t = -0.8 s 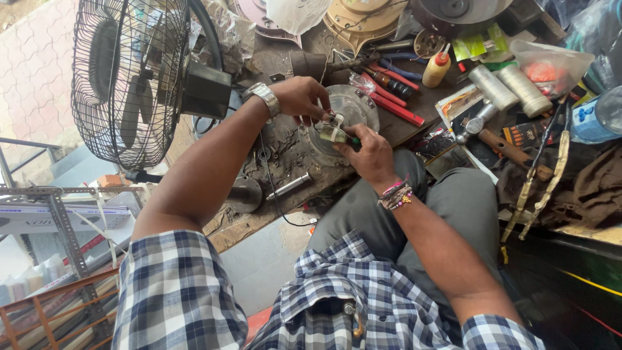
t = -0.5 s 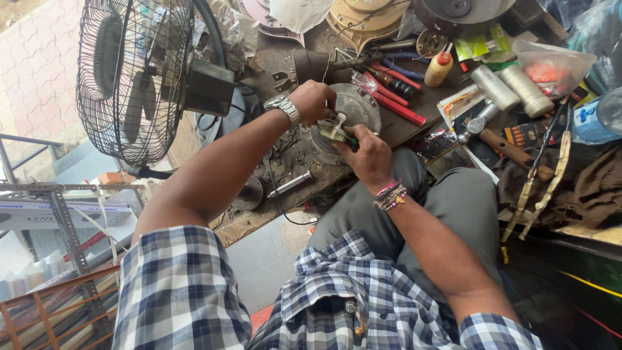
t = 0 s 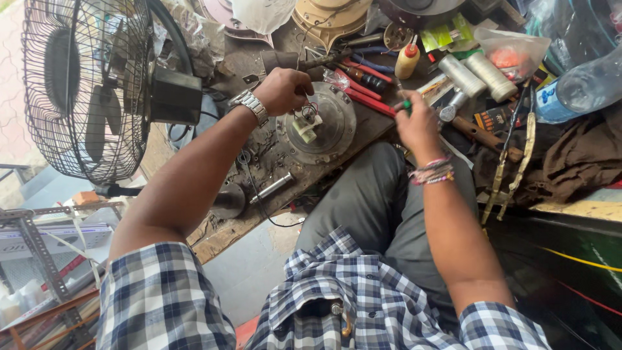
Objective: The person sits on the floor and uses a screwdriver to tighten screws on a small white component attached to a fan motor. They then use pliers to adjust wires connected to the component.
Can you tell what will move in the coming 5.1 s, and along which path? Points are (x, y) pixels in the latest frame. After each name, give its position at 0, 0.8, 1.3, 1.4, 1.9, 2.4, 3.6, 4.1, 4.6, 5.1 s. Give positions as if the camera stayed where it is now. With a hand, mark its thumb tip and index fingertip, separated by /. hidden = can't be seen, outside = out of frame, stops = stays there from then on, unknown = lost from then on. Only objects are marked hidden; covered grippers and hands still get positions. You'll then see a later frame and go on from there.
small green-handled screwdriver: (404, 102) hidden hidden hidden hidden (392, 94) stops
long red-handled screwdriver: hidden hidden hidden hidden hidden hidden hidden (309, 34) (333, 60) (345, 129)
left hand: (305, 100)/(309, 92) (289, 102)/(298, 86) (265, 43)/(265, 40) (267, 42)/(264, 39) (269, 37)/(266, 35) (268, 36)/(265, 22) (261, 25)/(253, 5) (261, 30)/(258, 22) (278, 55)/(272, 50) (283, 55)/(278, 54)
right hand: (400, 109)/(402, 93) (396, 99)/(397, 93) (372, 81)/(372, 75) (355, 63)/(354, 58) (328, 34)/(334, 39) (326, 45)/(334, 44) (306, 35)/(329, 39) (309, 39)/(323, 35) (337, 72)/(348, 65) (362, 153)/(356, 160)

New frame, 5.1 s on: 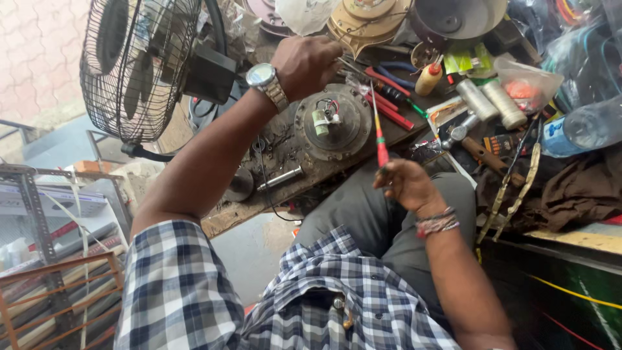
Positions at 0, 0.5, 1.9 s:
long red-handled screwdriver: (380, 139) (353, 202) (343, 155)
left hand: (342, 59)/(337, 56) (365, 184)/(367, 178) (348, 190)/(340, 190)
right hand: (393, 165)/(385, 170) (351, 245)/(350, 233) (360, 216)/(357, 199)

